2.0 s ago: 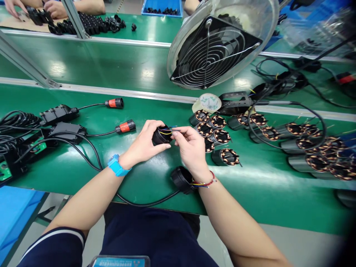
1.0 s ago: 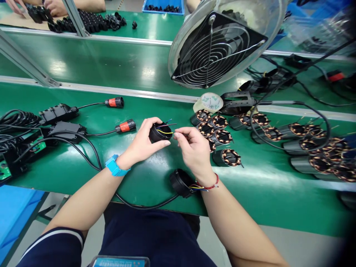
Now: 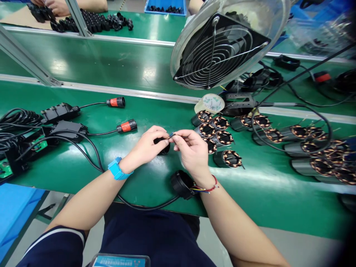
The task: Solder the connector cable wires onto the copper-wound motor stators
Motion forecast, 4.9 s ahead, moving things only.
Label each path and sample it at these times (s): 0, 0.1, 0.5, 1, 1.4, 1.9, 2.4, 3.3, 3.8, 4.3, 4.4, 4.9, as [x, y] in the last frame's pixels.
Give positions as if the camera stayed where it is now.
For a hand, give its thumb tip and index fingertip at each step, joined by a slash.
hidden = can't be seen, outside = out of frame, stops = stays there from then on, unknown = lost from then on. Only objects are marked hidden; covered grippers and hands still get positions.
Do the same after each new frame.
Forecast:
black round motor cap with cable and wires: [162, 146] [161, 145] [159, 144] [160, 142] [153, 130] [150, 118] stops
black round motor cap with cable and wires: [183, 185] [183, 185] [183, 185] [183, 185] [183, 185] [192, 194] [181, 169] [167, 162] [166, 162] [163, 161] stops
left hand: [168, 141]/[171, 141] [167, 140]/[170, 140] [165, 139]/[169, 139] [165, 141]/[169, 140] [159, 133]/[159, 117] [196, 213]/[207, 198] [187, 165]/[187, 173] [176, 153]/[174, 162] [174, 152]/[172, 161] [172, 151]/[169, 161] [172, 151]/[169, 162] [173, 150]/[163, 161]
right hand: [173, 136]/[174, 135] [171, 136]/[173, 135] [168, 140]/[168, 136] [168, 141]/[167, 143] [178, 135]/[177, 131] [194, 131]/[192, 125] [192, 133]/[192, 130] [180, 139]/[177, 137] [180, 139]/[178, 140] [179, 141]/[176, 144] [179, 140]/[176, 144] [174, 146]/[171, 147]

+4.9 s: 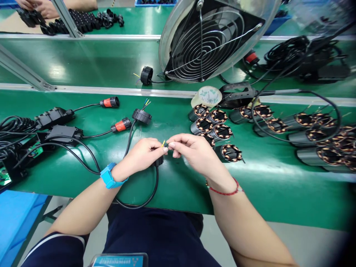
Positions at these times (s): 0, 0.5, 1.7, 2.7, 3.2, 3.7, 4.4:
black round motor cap with cable and wires: [157, 159] [156, 162] [165, 174] [156, 166] [157, 165] [155, 162] [155, 161]
left hand: [168, 148]/[159, 159] [167, 155]/[164, 154] [174, 170]/[176, 171] [169, 157]/[166, 161] [168, 155]/[166, 159] [168, 152]/[163, 155] [167, 151]/[163, 154]
right hand: [168, 143]/[166, 145] [172, 139]/[170, 131] [176, 141]/[169, 133] [179, 145]/[174, 140] [177, 141]/[173, 140] [173, 149]/[173, 151] [190, 167]/[192, 168]

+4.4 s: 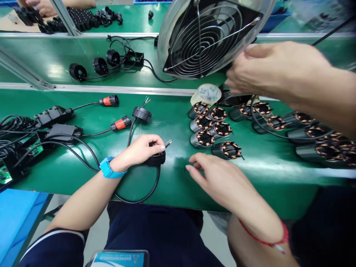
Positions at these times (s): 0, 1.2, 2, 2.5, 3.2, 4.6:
black round motor cap with cable and wires: [155, 158] [157, 166] [157, 162] [157, 163] [159, 163] [178, 140]
left hand: [166, 148]/[163, 151] [169, 159]/[168, 161] [169, 154]/[166, 157] [166, 153]/[164, 156] [166, 152]/[166, 150] [168, 164]/[159, 141]
right hand: [189, 164]/[192, 165] [181, 150]/[180, 151] [171, 151]/[169, 152] [169, 150]/[168, 151] [168, 152]/[168, 154] [172, 149]/[170, 139]

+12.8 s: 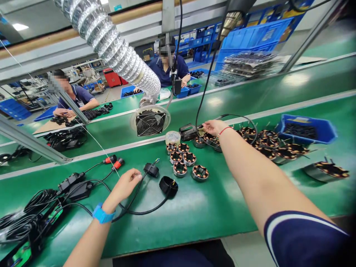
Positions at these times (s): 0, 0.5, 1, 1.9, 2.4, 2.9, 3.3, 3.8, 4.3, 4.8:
black round motor cap with cable and wires: [151, 170] [151, 170] [155, 185] [153, 183] [155, 184] [158, 186] [162, 187] [159, 184] stops
gray corded soldering iron: [202, 147] [202, 177] [183, 179] [176, 181] [176, 183] [188, 176] [201, 192] [208, 202] [211, 206] [214, 209]
thin silver solder wire: [93, 138] [113, 135] [102, 138] [105, 139] [109, 138] [110, 142] [116, 144] [118, 146] [120, 147] [125, 148]
left hand: [141, 175]/[141, 177] [161, 162]/[156, 167] [157, 175]/[156, 178] [151, 168]/[149, 172] [158, 177]/[159, 180] [159, 173]/[161, 177] [162, 171]/[162, 175] stops

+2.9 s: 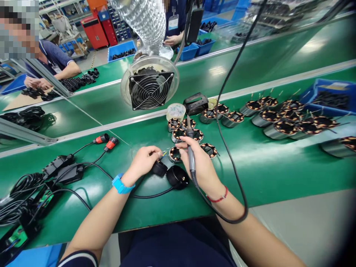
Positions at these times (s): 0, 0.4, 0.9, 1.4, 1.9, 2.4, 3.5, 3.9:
gray corded soldering iron: [191, 154] [205, 171] [212, 180] [216, 185] [219, 188] [219, 188] [183, 166] [184, 161]
thin silver solder wire: [95, 120] [103, 122] [106, 125] [109, 126] [115, 127] [118, 128] [113, 124] [108, 124]
right hand: [181, 151]/[178, 139] [190, 161]/[190, 148] [195, 167]/[193, 160] [196, 168]/[193, 164] [196, 168]/[193, 163] [196, 168]/[192, 163] [175, 156]/[172, 144] [172, 152]/[168, 138]

